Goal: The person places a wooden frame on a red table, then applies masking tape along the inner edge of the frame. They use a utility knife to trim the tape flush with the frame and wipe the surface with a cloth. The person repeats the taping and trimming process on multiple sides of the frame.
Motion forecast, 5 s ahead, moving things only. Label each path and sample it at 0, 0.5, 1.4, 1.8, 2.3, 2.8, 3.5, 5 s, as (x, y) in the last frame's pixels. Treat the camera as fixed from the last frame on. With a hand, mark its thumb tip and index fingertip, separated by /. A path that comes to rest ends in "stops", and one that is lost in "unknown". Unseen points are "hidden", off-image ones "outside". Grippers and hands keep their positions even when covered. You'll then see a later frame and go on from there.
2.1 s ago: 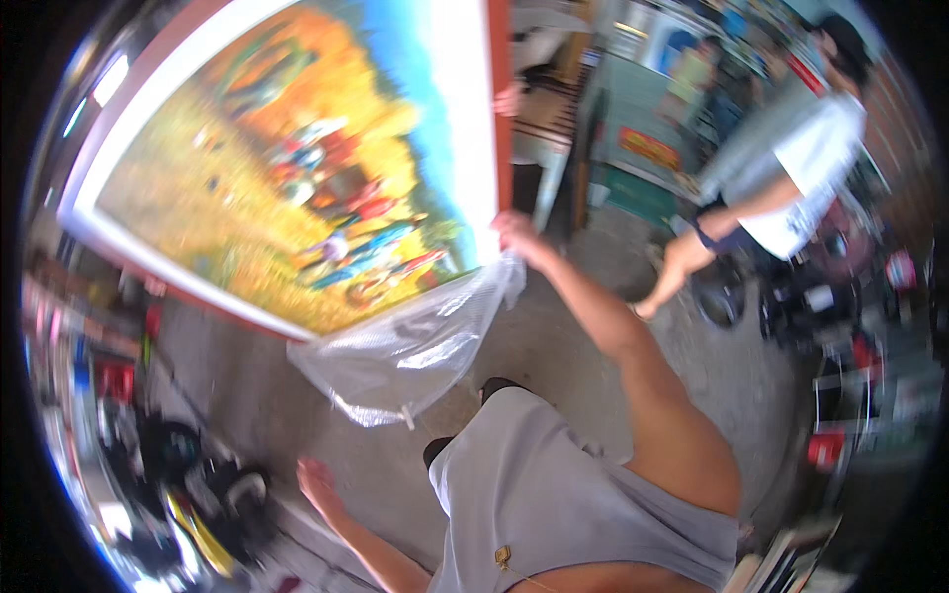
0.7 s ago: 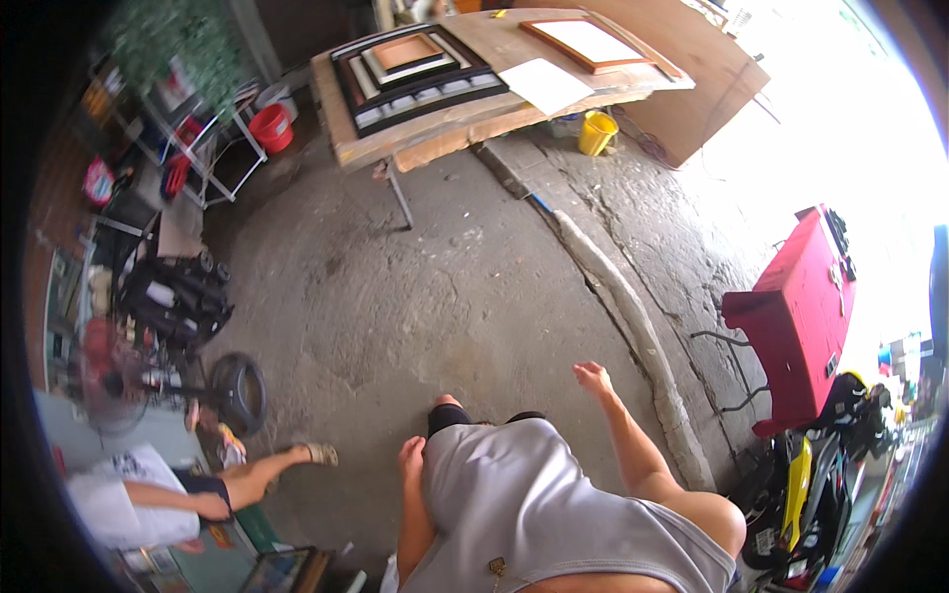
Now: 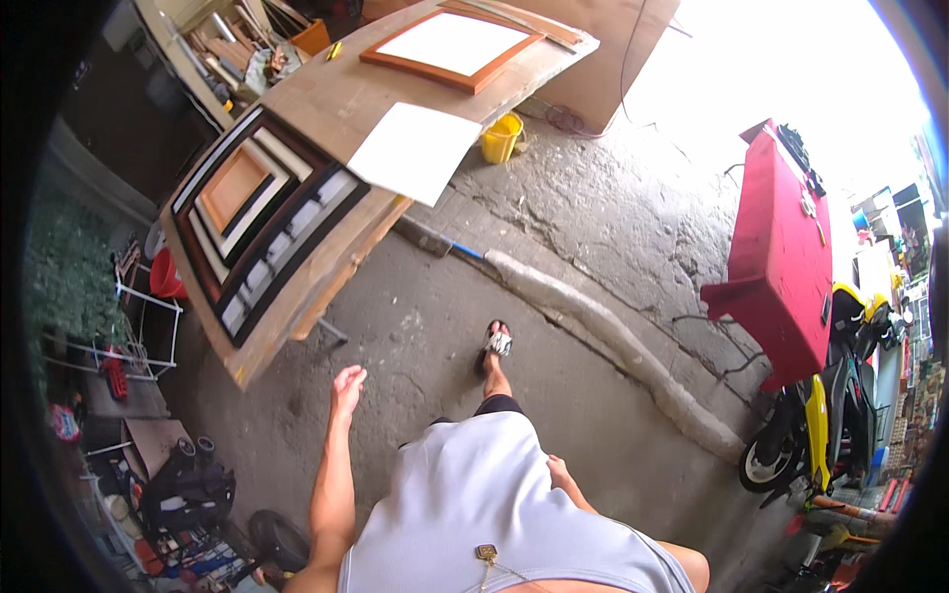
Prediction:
brown wooden frame with white panel: (449, 44) (449, 44) (460, 50) (461, 52) (507, 51) (665, 85) (776, 231) (785, 253)
left hand: (364, 372)/(360, 368) (458, 157)/(447, 159) (434, 95)/(415, 118) (423, 89)/(415, 112) (444, 73)/(428, 94) (595, 48)/(583, 51) (769, 185)/(759, 181) (773, 209)/(770, 202)
right hand: (538, 452)/(537, 455) (624, 235)/(622, 240) (503, 46)/(514, 38) (499, 38)/(512, 46) (566, 53)/(576, 63) (683, 141)/(692, 163) (759, 261)/(749, 278) (808, 307)/(817, 317)

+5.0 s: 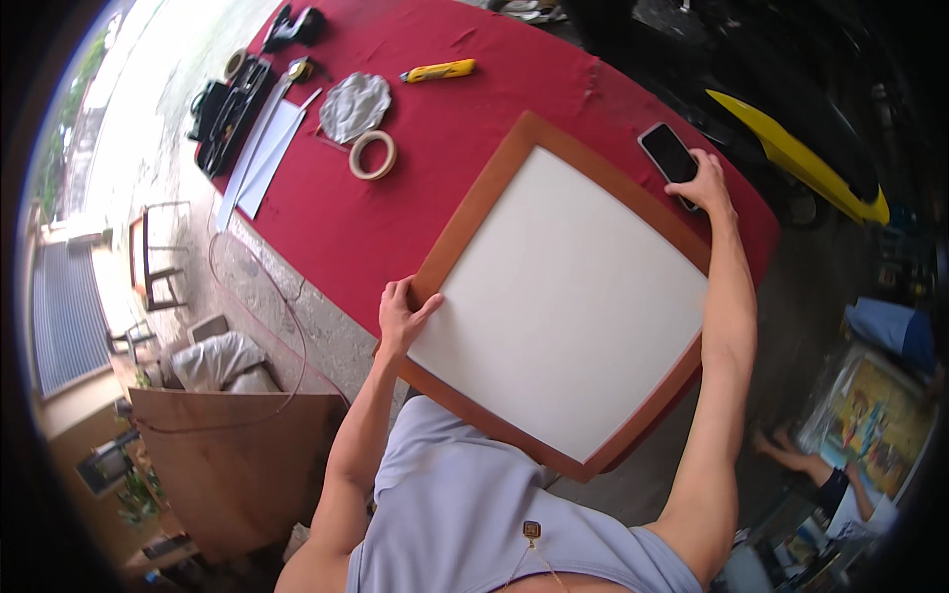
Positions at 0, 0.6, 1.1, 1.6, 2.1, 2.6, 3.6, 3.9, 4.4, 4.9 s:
black smartphone: (672, 162) (434, 151) (359, 193) (356, 212) (363, 209) (363, 207) (375, 199) (370, 194) (362, 194) (362, 194)
left hand: (440, 297)/(413, 276) (393, 190)/(378, 167) (339, 196)/(361, 193) (340, 200)/(375, 207) (346, 192)/(380, 200) (352, 194)/(383, 197) (363, 181)/(379, 192) (364, 197)/(357, 184) (436, 305)/(416, 273) (438, 292)/(416, 260)
right hand: (671, 189)/(691, 148) (422, 171)/(477, 147) (348, 189)/(395, 187) (398, 198)/(361, 195) (405, 195)/(370, 190) (407, 192)/(373, 184) (471, 330)/(469, 320) (595, 419)/(603, 413) (621, 413)/(645, 416) (628, 397)/(653, 400)

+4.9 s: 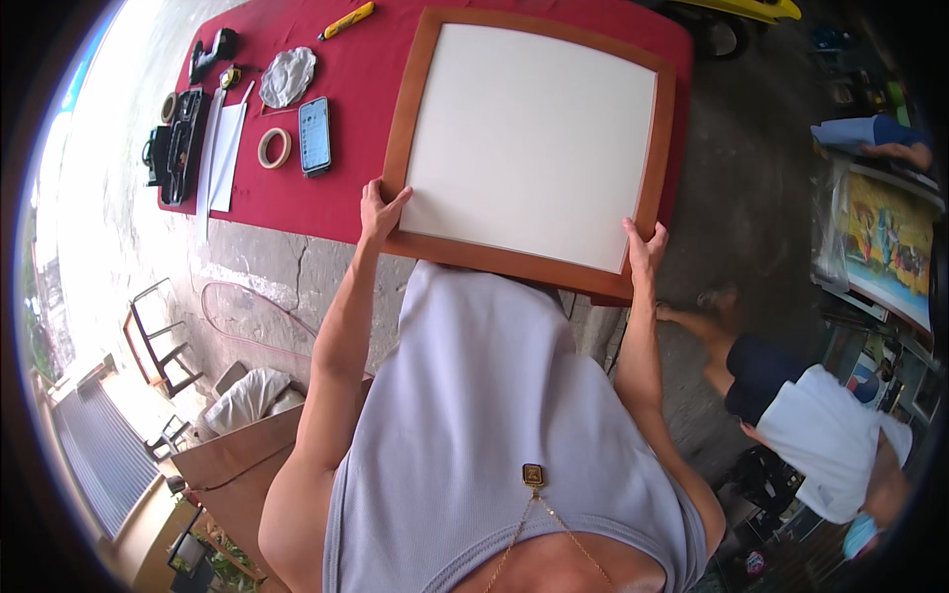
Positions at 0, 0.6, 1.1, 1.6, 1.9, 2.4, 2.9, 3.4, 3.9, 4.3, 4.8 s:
left hand: (410, 191)/(382, 176) (408, 193)/(382, 178) (409, 193)/(383, 177) (405, 202)/(383, 176) (401, 206)/(378, 181) (402, 209)/(380, 181) (404, 210)/(380, 180) (406, 211)/(384, 180) (403, 208)/(381, 181) (407, 208)/(382, 180) (354, 166)/(315, 159)
right hand: (624, 220)/(651, 221) (624, 223)/(650, 220) (626, 222)/(650, 218) (625, 236)/(652, 223) (621, 242)/(649, 223) (621, 241)/(651, 223) (622, 241)/(652, 223) (623, 244)/(653, 224) (622, 243)/(650, 225) (623, 241)/(653, 223) (633, 239)/(656, 227)

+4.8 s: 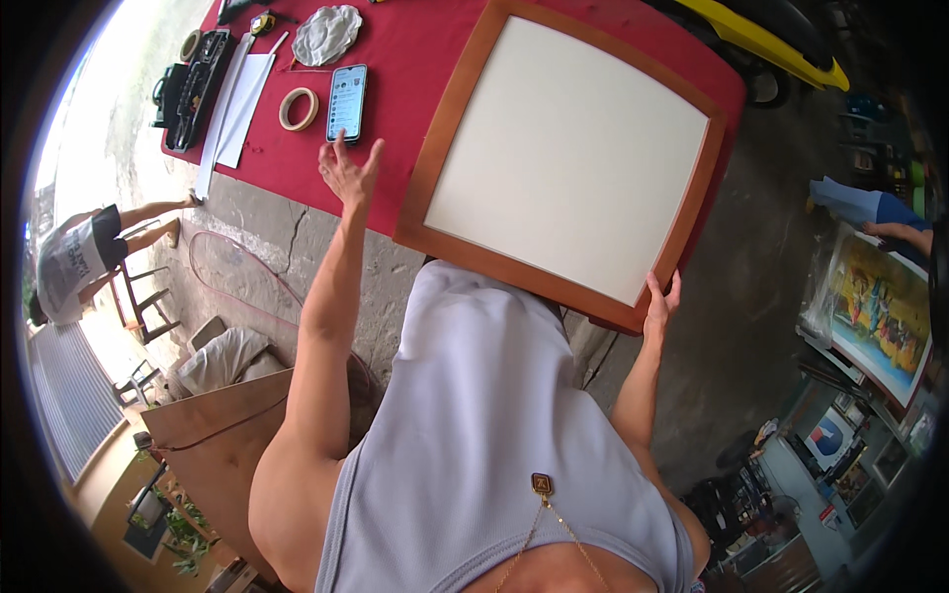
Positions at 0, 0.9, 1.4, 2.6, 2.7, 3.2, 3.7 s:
left hand: (382, 144)/(342, 128) (435, 187)/(409, 165) (429, 183)/(405, 162) (366, 157)/(328, 125) stops

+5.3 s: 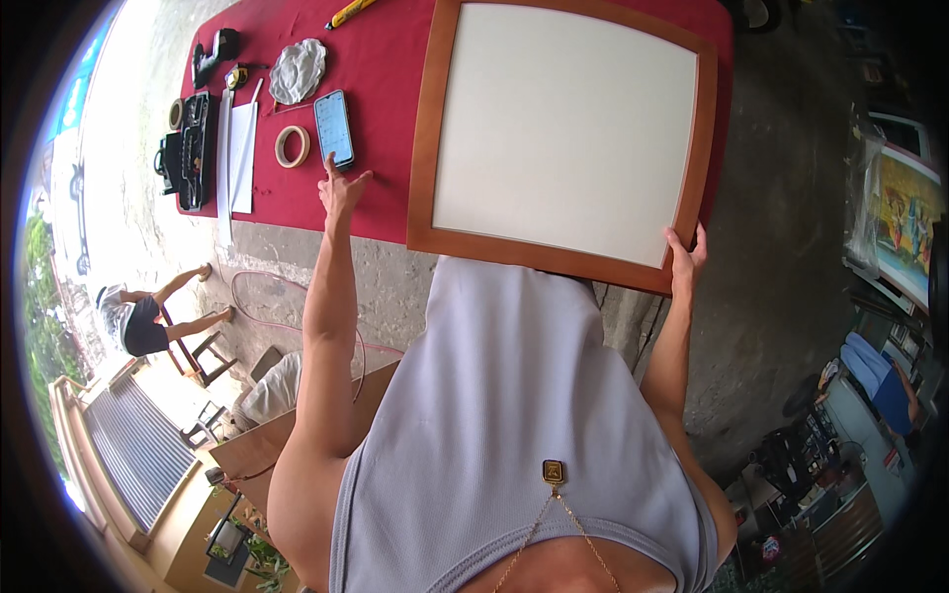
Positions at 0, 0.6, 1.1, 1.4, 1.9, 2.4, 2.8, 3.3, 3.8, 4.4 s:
left hand: (370, 173)/(326, 150) (369, 175)/(329, 136) (370, 175)/(341, 129) (370, 175)/(331, 137) (372, 170)/(319, 146) (445, 172)/(410, 149) (436, 176)/(406, 155) stops

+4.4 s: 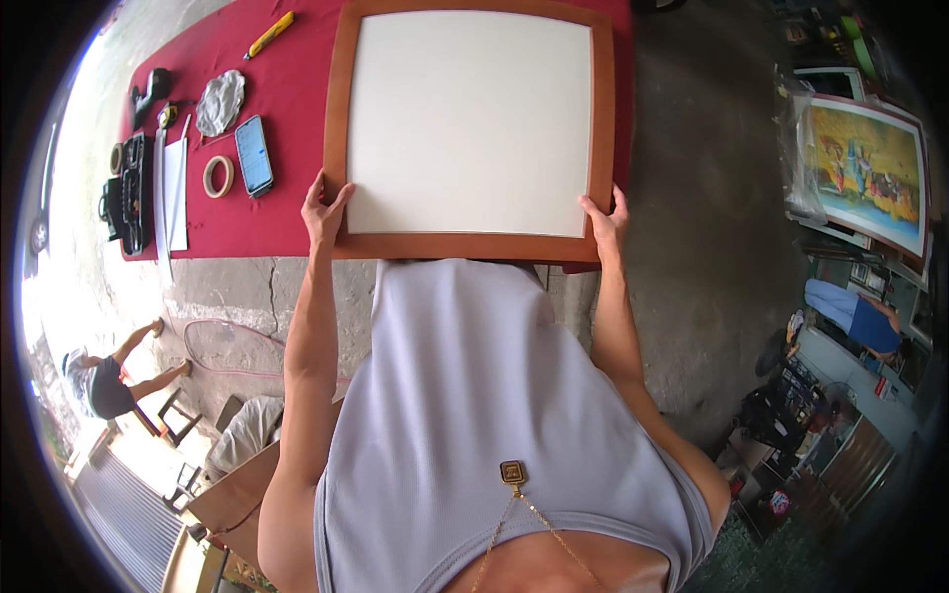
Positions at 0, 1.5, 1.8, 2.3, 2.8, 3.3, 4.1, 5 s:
roll of beige masking tape: (218, 176) (218, 176) (218, 176) (218, 176) (218, 176) (218, 176) (211, 187) (385, 422)
left hand: (350, 186)/(321, 172) (352, 182)/(324, 169) (350, 182)/(322, 169) (351, 184)/(321, 170) (356, 183)/(325, 168) (355, 179)/(324, 167) (230, 206)/(204, 169) (354, 417)/(361, 386)
right hand: (582, 198)/(606, 183) (584, 196)/(610, 180) (583, 195)/(609, 181) (581, 194)/(607, 181) (587, 194)/(611, 180) (598, 194)/(622, 181) (352, 221)/(371, 203) (389, 397)/(378, 399)

